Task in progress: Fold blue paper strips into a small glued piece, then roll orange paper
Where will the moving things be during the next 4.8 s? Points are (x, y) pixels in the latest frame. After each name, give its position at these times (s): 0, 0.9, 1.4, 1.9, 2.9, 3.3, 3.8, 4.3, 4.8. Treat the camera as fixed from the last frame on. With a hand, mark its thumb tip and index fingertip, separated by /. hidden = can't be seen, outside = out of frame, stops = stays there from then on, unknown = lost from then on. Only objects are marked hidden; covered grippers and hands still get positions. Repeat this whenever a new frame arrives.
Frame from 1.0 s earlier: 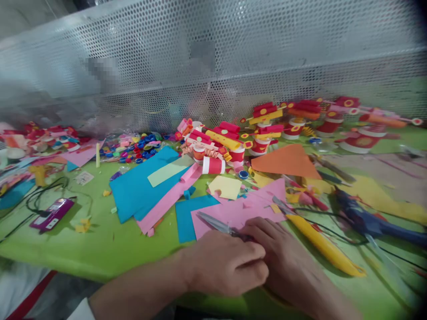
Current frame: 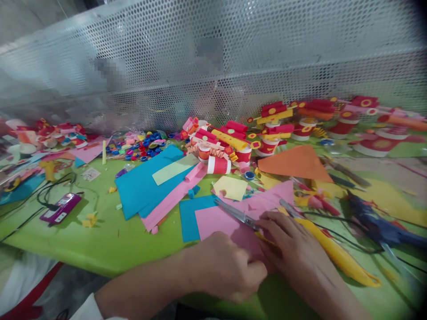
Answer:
red and yellow scissors: (250, 222) (257, 224) (258, 224) (254, 224) (253, 223) (255, 222) stops
large blue paper sheet: (148, 182) (148, 182) (147, 184) (149, 185) (161, 187) (157, 185) (162, 188) (155, 193) (160, 193)
left hand: (256, 276)/(248, 272) (204, 212)/(203, 202) (152, 214)/(152, 202) (156, 209)/(155, 204) (148, 200)/(144, 201) (158, 204)/(154, 207) (168, 207)/(162, 198) (186, 185)/(184, 185) (200, 172)/(199, 170)

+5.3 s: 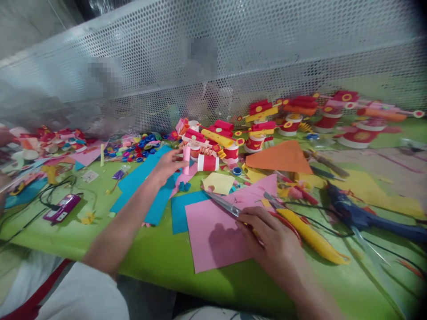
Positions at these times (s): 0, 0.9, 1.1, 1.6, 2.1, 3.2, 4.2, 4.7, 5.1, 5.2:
pink paper roll: (186, 159) (229, 207) (230, 207) (232, 216) (233, 215) (231, 212) (222, 206) (229, 209) stops
left hand: (190, 163)/(189, 153) (224, 207)/(221, 187) (222, 201)/(221, 196) (235, 224)/(232, 211) (232, 221)/(229, 205) (226, 218)/(228, 195) (224, 204)/(220, 196) (231, 219)/(230, 203) (226, 221)/(229, 203) (221, 219)/(225, 203)
right hand: (241, 221)/(238, 221) (242, 221)/(240, 210) (246, 219)/(241, 206) (244, 225)/(246, 209) (247, 221)/(249, 209) (249, 217)/(251, 203) (241, 232)/(241, 205) (247, 217)/(246, 206) (244, 218)/(244, 206) (244, 218)/(242, 206)

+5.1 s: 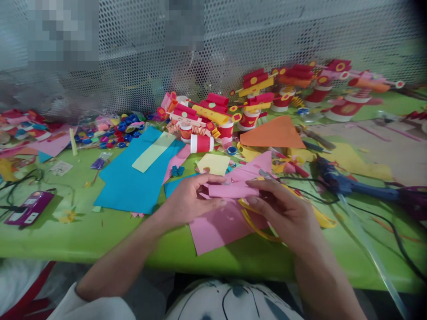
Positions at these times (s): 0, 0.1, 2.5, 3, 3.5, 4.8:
orange paper sheet: (274, 134) (274, 134) hidden (319, 120) (234, 166) (216, 171)
pink paper roll: (233, 191) (231, 193) (199, 199) stops
left hand: (228, 204)/(228, 184) (223, 201)/(225, 185) (252, 275)/(262, 266) (267, 275)/(280, 242) (236, 201)/(247, 187) (215, 178)/(220, 164)

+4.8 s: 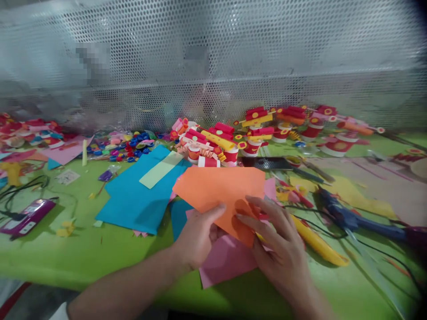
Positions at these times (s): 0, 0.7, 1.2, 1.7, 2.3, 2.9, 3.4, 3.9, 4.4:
orange paper sheet: (223, 194) (294, 191) (317, 190) (258, 193) (251, 196) (237, 204) (241, 195) (245, 188) (250, 186)
left hand: (226, 201)/(229, 187) (243, 220)/(239, 196) (191, 177)/(187, 174) (236, 215)/(220, 170) (242, 221)/(241, 216) (219, 196)/(218, 185) (215, 192)/(213, 183) (205, 183)/(203, 170) (198, 178)/(197, 171)
right hand: (259, 228)/(240, 219) (320, 212)/(322, 207) (328, 218)/(343, 216) (297, 223)/(299, 218) (289, 220)/(291, 214) (277, 221)/(278, 218) (298, 207)/(291, 201) (273, 206)/(283, 191) (280, 205)/(290, 191)

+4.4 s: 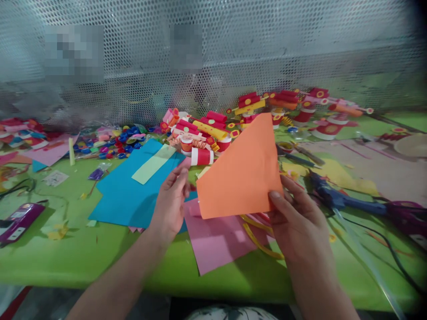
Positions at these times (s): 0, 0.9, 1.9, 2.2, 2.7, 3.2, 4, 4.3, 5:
orange paper sheet: (243, 174) (245, 172) (232, 176) (240, 187) (250, 186) (251, 192) (241, 187) (212, 167) (236, 171)
left hand: (190, 170)/(189, 163) (214, 196)/(196, 157) (219, 194)/(218, 184) (215, 191)/(219, 185) (208, 185)/(219, 174) (226, 202)/(213, 188) (235, 206)/(233, 193) (215, 185)/(211, 172) unknown
right hand: (271, 191)/(281, 177) (266, 193)/(270, 181) (262, 196)/(269, 178) (266, 195)/(271, 179) (261, 194)/(268, 180) (259, 198)/(263, 183) (263, 195)/(267, 178) (258, 201)/(265, 178) (254, 211)/(241, 193)

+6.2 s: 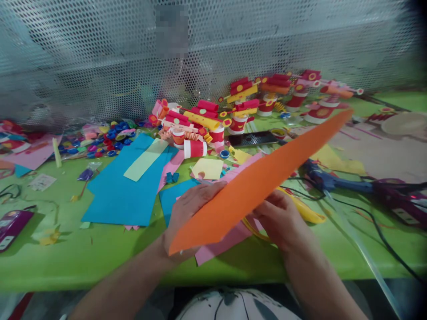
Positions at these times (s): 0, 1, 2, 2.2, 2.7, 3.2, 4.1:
orange paper sheet: (254, 188) (205, 162) (230, 165) (231, 165) (226, 168) (231, 164) (227, 172)
left hand: (227, 217)/(232, 186) (218, 194)/(219, 176) (214, 186)/(209, 179) (208, 179)/(184, 149) (210, 190)/(202, 183) (206, 180)/(192, 190) (200, 178)/(191, 168)
right hand: (247, 197)/(246, 200) (240, 194)/(246, 170) (250, 187)/(253, 190) (254, 184)/(259, 187) (254, 187)/(257, 187) (249, 190)/(261, 188) (253, 190)/(258, 184)

